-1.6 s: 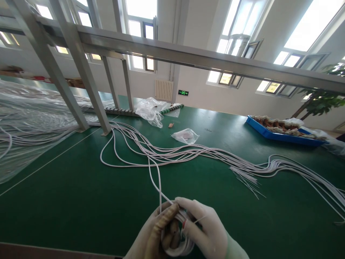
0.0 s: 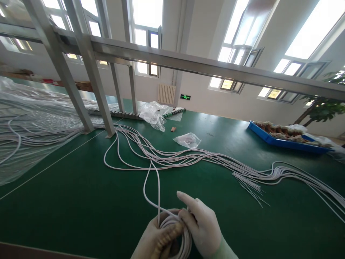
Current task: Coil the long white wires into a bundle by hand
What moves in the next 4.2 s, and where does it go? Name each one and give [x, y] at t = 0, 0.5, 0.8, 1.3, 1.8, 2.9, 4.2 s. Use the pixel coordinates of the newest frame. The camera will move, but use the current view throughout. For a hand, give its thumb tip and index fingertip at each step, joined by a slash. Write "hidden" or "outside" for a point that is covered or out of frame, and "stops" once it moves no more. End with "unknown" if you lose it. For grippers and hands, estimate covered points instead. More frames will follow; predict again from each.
coiled white wire: [175, 235] [173, 237] [174, 239] [177, 242] [179, 245] [179, 241] [179, 239]
white twist tie: hidden [186, 219] [187, 219] [188, 231] [187, 236] [191, 232] [190, 231]
right hand: [183, 209]/[177, 196] [188, 220]/[188, 223] [192, 220]/[190, 223] [192, 229]/[185, 225] [193, 225]/[190, 232] [194, 229]/[189, 231] [190, 230]/[189, 234]

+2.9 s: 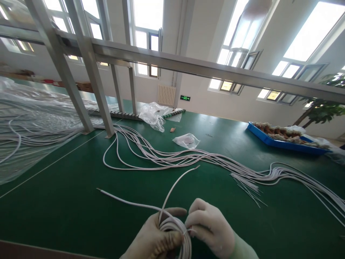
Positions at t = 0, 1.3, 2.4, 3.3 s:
coiled white wire: [175, 239] [175, 237] [174, 230] [174, 230]
white twist tie: [188, 231] [187, 230] [187, 224] [186, 218]
left hand: [188, 234]/[184, 211] [188, 234]/[180, 209] [186, 226]/[181, 205] [188, 223]/[179, 203]
right hand: [190, 228]/[186, 229] [187, 228]/[186, 233] [188, 215]/[191, 227] [194, 209]/[187, 212]

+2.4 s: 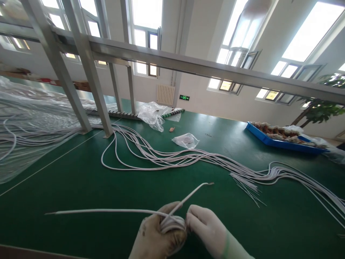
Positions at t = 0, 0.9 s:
right hand: [188, 216]/[190, 228] [193, 210]/[187, 213]

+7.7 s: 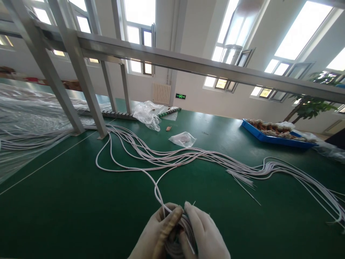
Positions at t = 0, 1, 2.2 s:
white twist tie: [193, 205] [187, 210] [183, 223]
left hand: [196, 244]/[185, 212] [181, 214]/[182, 212] [179, 219]/[183, 216]
right hand: [182, 229]/[182, 206] [187, 214]/[179, 214] [182, 222]/[188, 227]

